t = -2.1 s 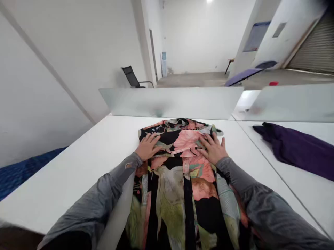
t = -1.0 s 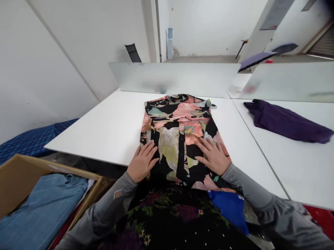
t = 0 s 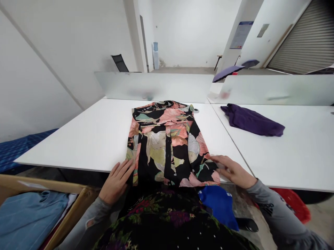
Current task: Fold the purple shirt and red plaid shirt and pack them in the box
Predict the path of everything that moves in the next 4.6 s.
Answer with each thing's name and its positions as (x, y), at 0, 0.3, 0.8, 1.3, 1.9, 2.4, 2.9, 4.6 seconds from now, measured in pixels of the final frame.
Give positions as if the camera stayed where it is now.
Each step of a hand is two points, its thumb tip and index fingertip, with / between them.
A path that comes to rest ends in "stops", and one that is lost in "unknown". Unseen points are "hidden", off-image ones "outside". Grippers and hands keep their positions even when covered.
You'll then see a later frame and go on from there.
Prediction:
black floral shirt: (168, 144) (167, 144) (164, 143) (166, 143) (170, 144) (167, 147) (163, 152) (169, 136)
left hand: (124, 181)/(137, 164) (143, 169)/(157, 158) (202, 160)/(206, 151) (199, 156)/(205, 148) (115, 174)/(127, 158) (133, 181)/(142, 167) (122, 165)/(131, 157) (150, 151)/(156, 140)
right hand: (217, 166)/(209, 155) (219, 168)/(216, 167) (223, 177)/(225, 180) (226, 182)/(222, 175) (215, 178)/(206, 163) (211, 176)/(201, 167) unknown

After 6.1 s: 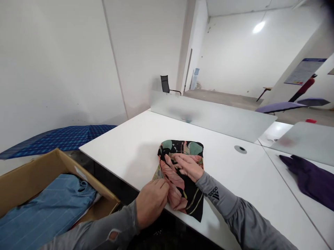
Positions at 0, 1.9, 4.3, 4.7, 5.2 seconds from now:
black floral shirt: (182, 175) (119, 243) hidden hidden hidden
purple shirt: (312, 181) hidden hidden (260, 199) (228, 194)
left hand: (169, 193)/(171, 193) (140, 182)/(141, 174) (196, 166)/(195, 166) (195, 157)/(196, 160) (191, 159)/(188, 157)

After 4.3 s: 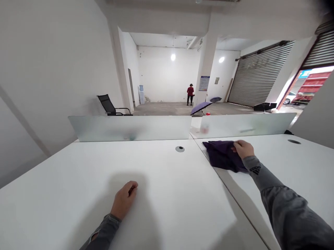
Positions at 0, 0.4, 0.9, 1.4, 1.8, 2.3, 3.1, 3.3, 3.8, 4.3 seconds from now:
purple shirt: hidden (159, 201) (153, 204) (176, 222) (174, 222) (181, 238) outside outside (174, 242) (155, 231)
left hand: (136, 188)/(137, 187) (129, 179)/(135, 180) (120, 187)/(121, 183) outside outside outside outside outside (124, 242)/(127, 246) (78, 217)/(85, 217)

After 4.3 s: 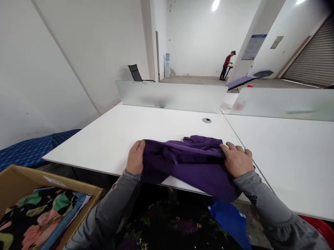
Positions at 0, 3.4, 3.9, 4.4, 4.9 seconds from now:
purple shirt: (188, 163) (155, 148) (176, 167) (174, 172) (178, 170)
left hand: (145, 140)/(146, 143) (123, 155)/(132, 154) (147, 149)/(140, 149) (120, 124)/(120, 122) (153, 151)/(155, 149)
right hand: (227, 153)/(221, 147) (200, 134)/(196, 129) (216, 142)/(216, 137) (207, 145)/(205, 145) (204, 148)/(202, 147)

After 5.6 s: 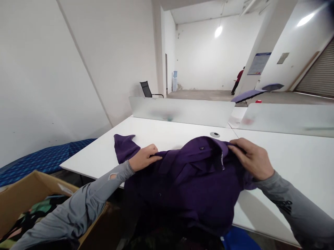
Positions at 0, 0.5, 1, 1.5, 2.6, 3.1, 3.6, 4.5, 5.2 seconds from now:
purple shirt: (185, 186) (205, 183) (193, 153) (189, 171) (186, 165) (185, 166) (192, 170) (191, 169) (192, 172)
left hand: (161, 157)/(157, 159) (146, 122)/(147, 124) (167, 86)/(165, 86) (163, 148)/(161, 145) (169, 123)/(168, 124) (168, 129)/(168, 125) (187, 168)/(186, 168) (143, 175)/(138, 172) (153, 186)/(149, 189)
right hand: (230, 148)/(228, 146) (271, 119)/(270, 112) (227, 92)/(231, 93) (214, 164)/(214, 157) (209, 128)/(208, 130) (203, 132)/(202, 129) (212, 153)/(212, 149) (264, 220)/(263, 220) (266, 221)/(269, 222)

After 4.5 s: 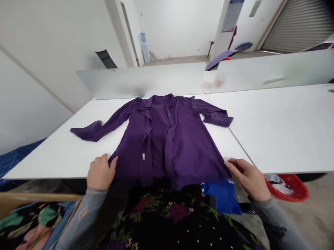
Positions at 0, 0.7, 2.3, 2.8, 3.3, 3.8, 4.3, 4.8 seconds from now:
purple shirt: (166, 139) (165, 141) (166, 140) (172, 139) (164, 134) (166, 138) (166, 140) (174, 140)
left hand: (117, 158)/(111, 155) (125, 165)/(124, 168) unknown
right hand: (227, 163)/(227, 163) (227, 163)/(230, 163) (172, 100)/(172, 100) (187, 99)/(185, 98) (169, 107)/(170, 105) (186, 118)/(189, 114) (196, 119)/(197, 116) (205, 117)/(205, 117)

